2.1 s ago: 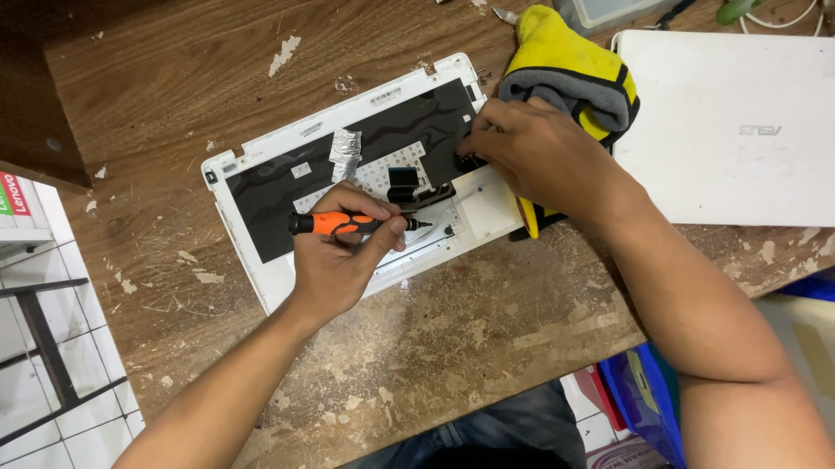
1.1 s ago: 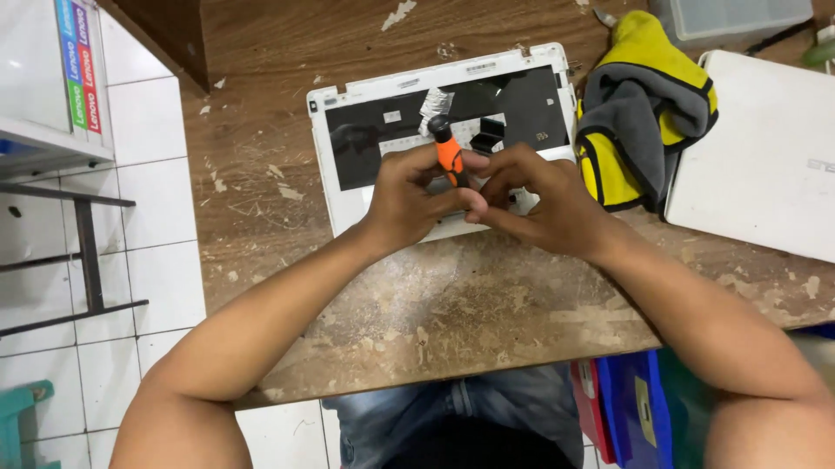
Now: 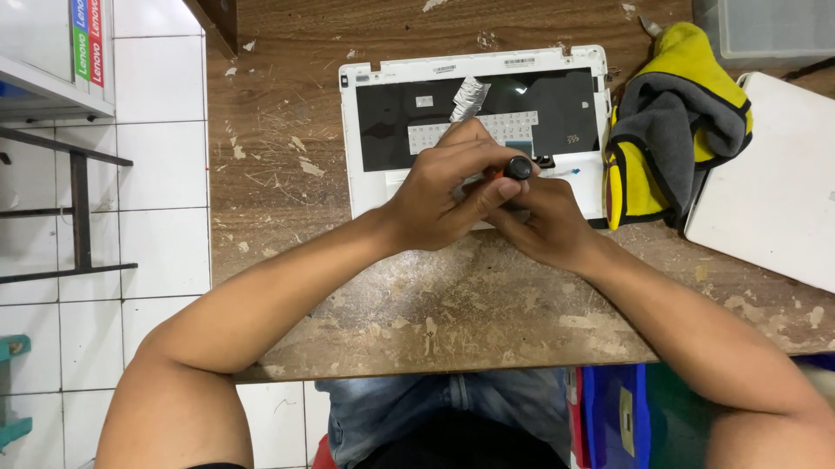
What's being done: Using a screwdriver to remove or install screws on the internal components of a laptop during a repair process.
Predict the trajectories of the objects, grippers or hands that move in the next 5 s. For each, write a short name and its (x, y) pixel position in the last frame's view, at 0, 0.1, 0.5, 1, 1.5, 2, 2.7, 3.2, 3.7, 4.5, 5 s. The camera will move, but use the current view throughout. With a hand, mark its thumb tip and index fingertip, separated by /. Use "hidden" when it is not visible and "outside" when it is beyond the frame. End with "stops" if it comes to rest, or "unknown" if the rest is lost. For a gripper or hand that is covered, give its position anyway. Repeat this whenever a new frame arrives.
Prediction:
orange and black screwdriver: (509, 175) (507, 178) (503, 182) (479, 195) (480, 196) (472, 194) (469, 193) (478, 196) (494, 180) (489, 186) (489, 189)
left hand: (517, 185)/(534, 163) (516, 189)/(536, 167) (511, 184)/(539, 157) (513, 198)/(516, 198) (508, 194)/(509, 200) (493, 191)/(494, 199) (492, 198)/(489, 207) (505, 201)/(504, 205) (501, 183)/(498, 181) (514, 201)/(512, 179) (506, 198)/(517, 187)
right hand: (487, 206)/(489, 205) (489, 204)/(489, 206) (488, 208)/(489, 207) (476, 209)/(482, 203) (478, 214)/(484, 206) (471, 216)/(477, 204) (465, 206)/(459, 205) (468, 207)/(472, 202) (466, 223)/(475, 195) (482, 201)/(464, 209) (479, 204)/(469, 198)

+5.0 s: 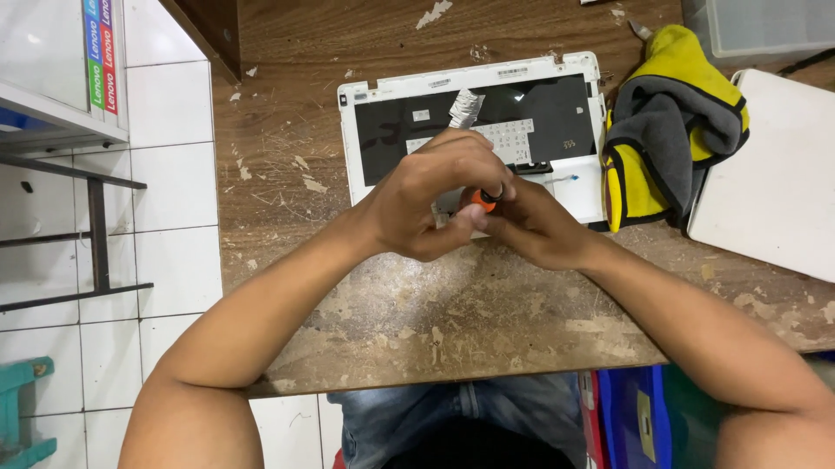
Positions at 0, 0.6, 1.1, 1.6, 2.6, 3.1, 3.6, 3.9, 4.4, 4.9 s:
orange and black screwdriver: (483, 201) (484, 202) (480, 201) (488, 203) (490, 199) (491, 199) (491, 201) (481, 202) (472, 187) (467, 186)
white laptop keyboard case: (474, 150) (472, 148) (473, 147) (473, 149) (474, 150) (472, 153) (472, 153) (470, 153) (469, 139) (470, 132)
left hand: (500, 209)/(510, 198) (503, 207)/(512, 196) (479, 204)/(496, 200) (497, 211)/(515, 193) (488, 204)/(517, 189) (507, 208)/(515, 187) (512, 213)/(517, 195) (508, 217)/(503, 196) (491, 195)/(502, 186) (497, 187)/(488, 178)
right hand: (477, 214)/(467, 209) (481, 216)/(462, 211) (485, 221)/(474, 208) (471, 230)/(467, 207) (473, 226)/(462, 205) (470, 225)/(467, 205) (470, 223)/(467, 206) (466, 237)/(460, 209) (459, 227)/(458, 195) (463, 202)/(473, 179)

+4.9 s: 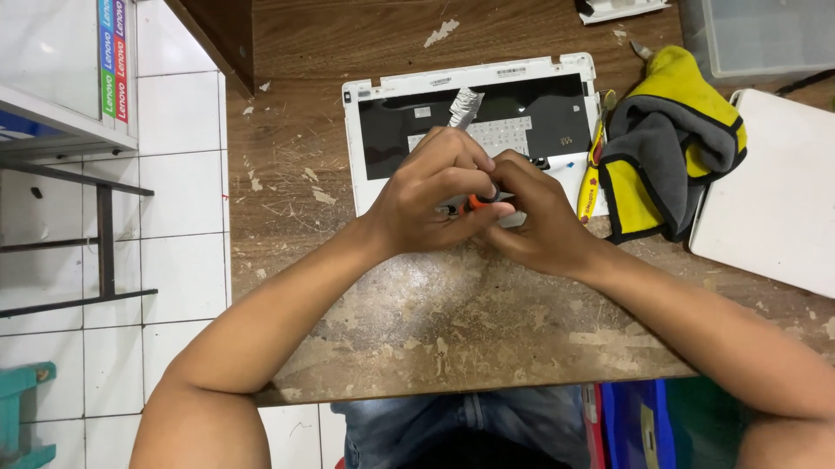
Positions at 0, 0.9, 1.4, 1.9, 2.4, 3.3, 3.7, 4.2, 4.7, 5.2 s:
orange and black screwdriver: (475, 202) (486, 189) (499, 193) (486, 195) (504, 182) (473, 206) (477, 200) (473, 196) (478, 197) (475, 190)
yellow and grey cloth: (668, 143) (705, 128) (740, 142) (720, 153) stops
yellow toothbrush: (595, 156) (595, 156) (595, 156) (595, 156) (609, 156) (639, 152) stops
left hand: (504, 203)/(495, 194) (491, 198)/(490, 187) (495, 193)/(489, 187) (505, 213)/(484, 183) (503, 192)/(508, 186) (507, 217)/(490, 196) (490, 209)/(500, 197) (489, 209)/(485, 193) (491, 207)/(496, 193) (487, 196)/(494, 184)
right hand: (469, 215)/(479, 193) (643, 149)/(657, 119) (664, 154)/(670, 152) (579, 135)/(625, 147) (610, 136)/(626, 142) (475, 247)/(480, 202) (474, 212)/(465, 199) (468, 216)/(459, 204) (477, 219)/(467, 216) (478, 217)/(466, 210)

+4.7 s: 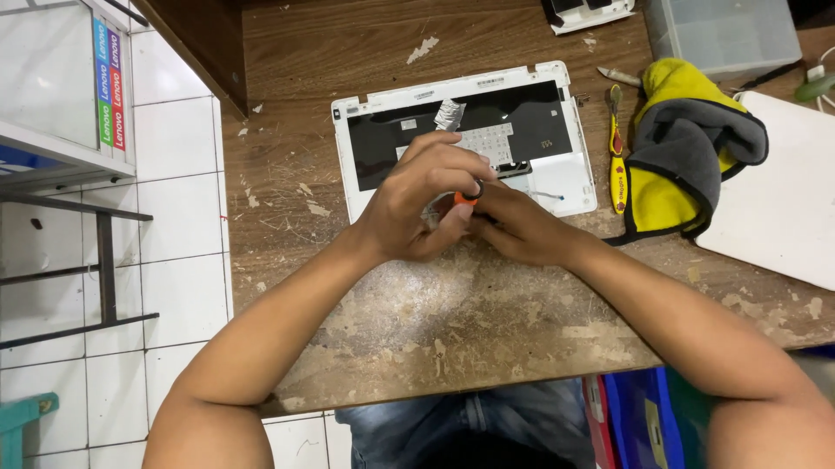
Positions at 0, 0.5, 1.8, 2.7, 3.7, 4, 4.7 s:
orange and black screwdriver: (465, 197) (462, 191) (471, 240) (464, 239) (467, 240) (471, 239) (479, 238)
white laptop keyboard case: (463, 156) (462, 157) (460, 180) stops
left hand: (477, 205)/(481, 192) (474, 196)/(479, 184) (492, 238)/(487, 234) (496, 239)/(496, 230) (498, 236)/(502, 231) (488, 249)/(494, 231) (500, 243)/(506, 228)
right hand: (467, 220)/(458, 218) (468, 218)/(456, 213) (466, 247)/(462, 235) (470, 253)/(463, 247) stops

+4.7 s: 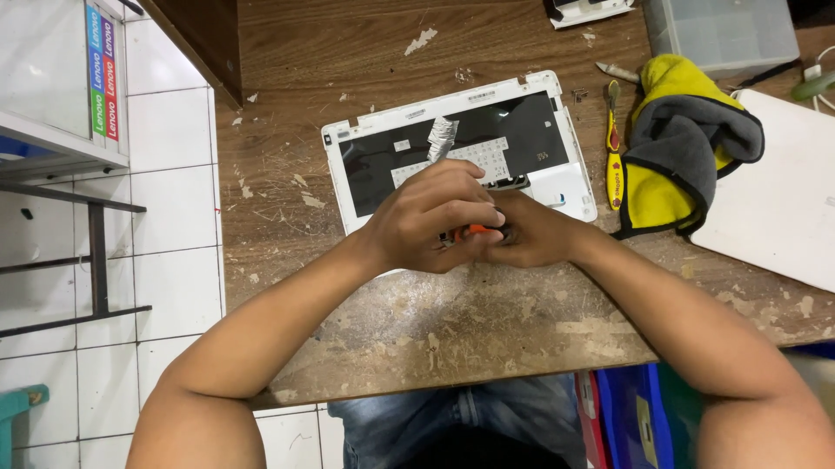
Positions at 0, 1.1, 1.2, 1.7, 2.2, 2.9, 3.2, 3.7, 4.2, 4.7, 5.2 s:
orange and black screwdriver: (475, 231) (465, 232) (466, 232) (467, 233) (466, 233) (461, 235) (458, 237) (466, 233) stops
left hand: (496, 235)/(503, 220) (490, 232)/(485, 222) (494, 232)/(484, 221) (494, 236)/(485, 224) (498, 240)/(488, 221) (481, 237)/(494, 231) (482, 229)/(494, 225) (480, 247)/(492, 226) (475, 245)/(494, 226) (478, 242)/(495, 226) (480, 237)/(495, 223)
right hand: (470, 248)/(463, 237) (468, 246)/(464, 234) (466, 246)/(466, 234) (466, 250)/(467, 237) (460, 248)/(460, 236) (458, 250)/(465, 238) (458, 243)/(467, 236) (463, 244)/(465, 206) (468, 248)/(462, 226) (474, 241)/(457, 222) (469, 242)/(453, 229)

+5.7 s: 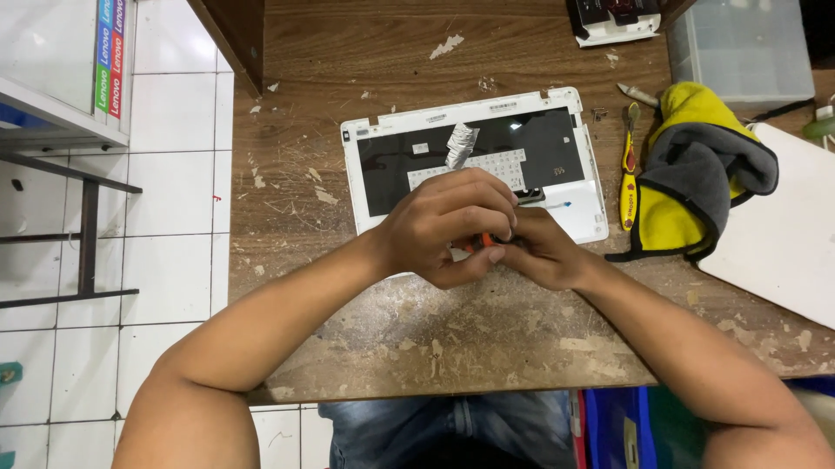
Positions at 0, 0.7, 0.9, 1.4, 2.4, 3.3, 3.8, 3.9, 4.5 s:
left hand: (502, 246)/(513, 239) (481, 237)/(506, 236) (508, 241)/(523, 235) (499, 237)/(522, 226) (501, 243)/(524, 229) (513, 242)/(516, 232) (515, 240)/(512, 228) (521, 259)/(514, 232) (491, 245)/(503, 234)
right hand: (486, 251)/(477, 248) (471, 259)/(476, 250) (475, 253)/(476, 249) (476, 254)/(472, 247) (461, 257)/(468, 240) (471, 259)/(477, 244) (467, 250)/(471, 233) (465, 253)/(463, 235) (461, 250)/(473, 240)

